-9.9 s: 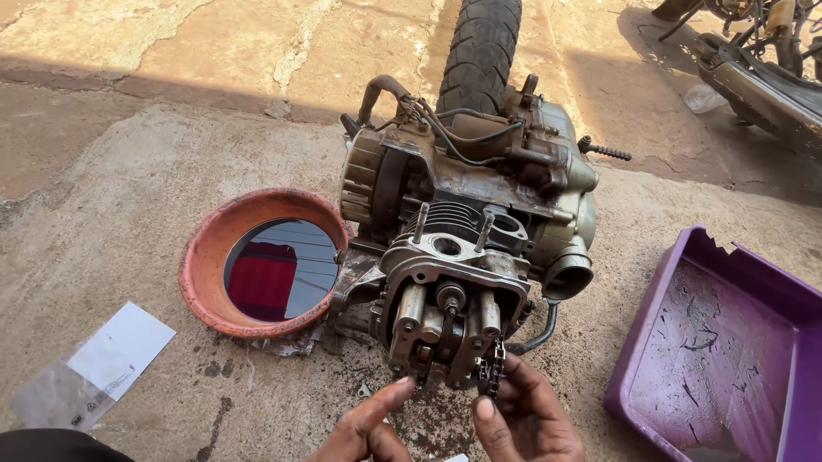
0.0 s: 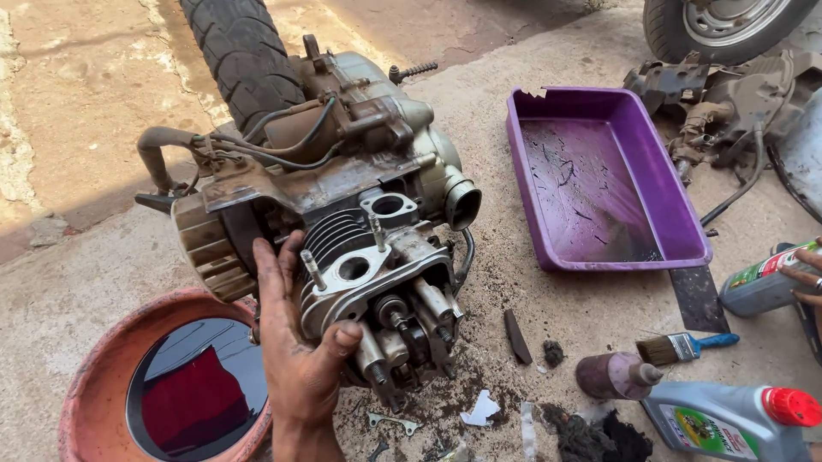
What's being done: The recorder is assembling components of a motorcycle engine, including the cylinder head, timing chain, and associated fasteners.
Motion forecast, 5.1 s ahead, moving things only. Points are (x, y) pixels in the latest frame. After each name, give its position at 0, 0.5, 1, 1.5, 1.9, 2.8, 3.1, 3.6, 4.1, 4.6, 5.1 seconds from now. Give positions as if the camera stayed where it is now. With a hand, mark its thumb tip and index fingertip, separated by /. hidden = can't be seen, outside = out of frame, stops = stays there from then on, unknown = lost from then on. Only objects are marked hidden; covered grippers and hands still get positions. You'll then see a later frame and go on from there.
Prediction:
timing chain: hidden hidden hidden (443, 337) (438, 326) (439, 342) (450, 326) (451, 325) (448, 315) (442, 313) (443, 342)
left hand: (348, 325)/(259, 246) (318, 308)/(239, 243) (327, 288)/(248, 231) (334, 285)/(263, 227) (328, 301)/(263, 235) (325, 300)/(268, 232) (324, 302)/(269, 233) (329, 303)/(266, 230) (326, 303)/(266, 231) (323, 302)/(263, 233) (323, 307)/(260, 237)

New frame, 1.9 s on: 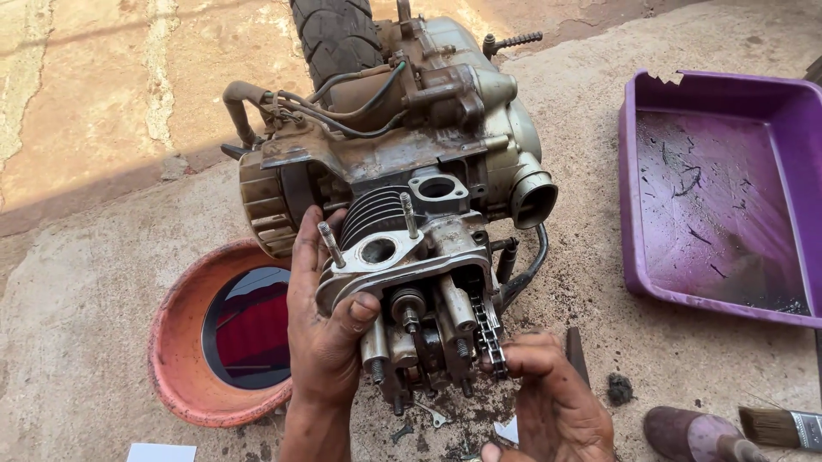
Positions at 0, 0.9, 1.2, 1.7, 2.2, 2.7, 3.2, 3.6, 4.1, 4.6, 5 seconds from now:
timing chain: (489, 339) (489, 353) (503, 341) (505, 339) (504, 327) (495, 327) (494, 353) hidden hidden hidden hidden
left hand: (362, 305)/(319, 212) (360, 302)/(323, 210) (358, 305)/(324, 211) (362, 307)/(322, 207) (360, 307)/(321, 209) (357, 305)/(318, 210) (356, 310)/(316, 214) (342, 337)/(311, 217) outside/(176, 254) unknown
right hand: (480, 441)/(496, 364) (487, 404)/(496, 344) (477, 338)/(486, 308) (477, 333)/(490, 309) (480, 338)/(494, 312) (479, 348)/(494, 327) (490, 381)/(502, 358) (589, 303)/(582, 284) (618, 340)/(613, 321) (498, 457)/(498, 431) (494, 321)/(497, 324)

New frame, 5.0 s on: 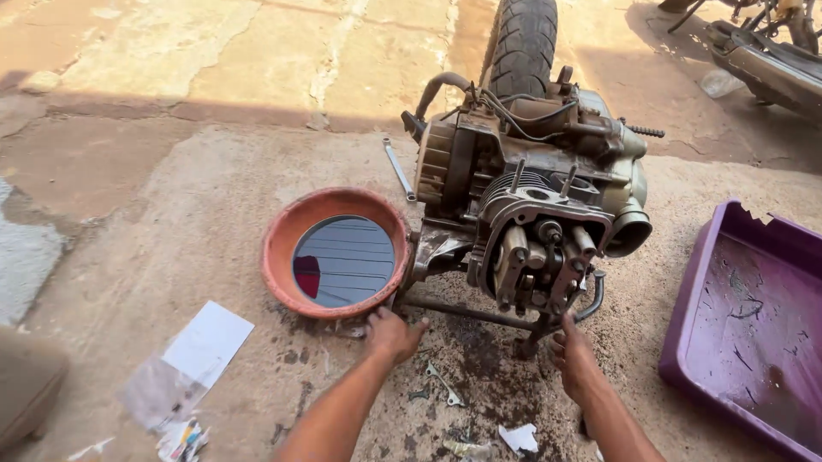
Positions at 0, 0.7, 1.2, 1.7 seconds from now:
scooter engine with wheel and stand: (529, 180) (528, 182) (533, 191) (528, 215)
left hand: (427, 333)/(404, 331) (415, 286)/(400, 291) (410, 295)/(407, 312) (412, 311)/(403, 326)
right hand: (554, 312)/(551, 321) (554, 301)/(548, 321) (558, 345)/(546, 340) (564, 379)/(560, 379)

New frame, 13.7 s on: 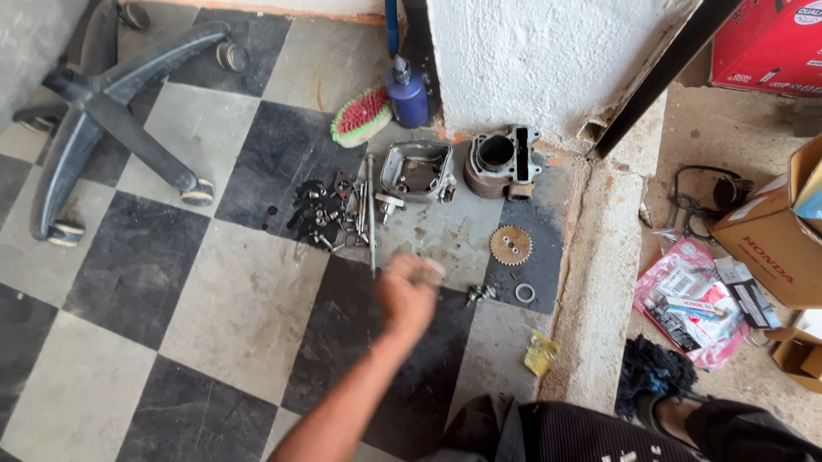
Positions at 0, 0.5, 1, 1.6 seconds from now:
left hand: (426, 266)/(422, 268) (325, 183)/(320, 171) (433, 182)/(441, 187) unknown

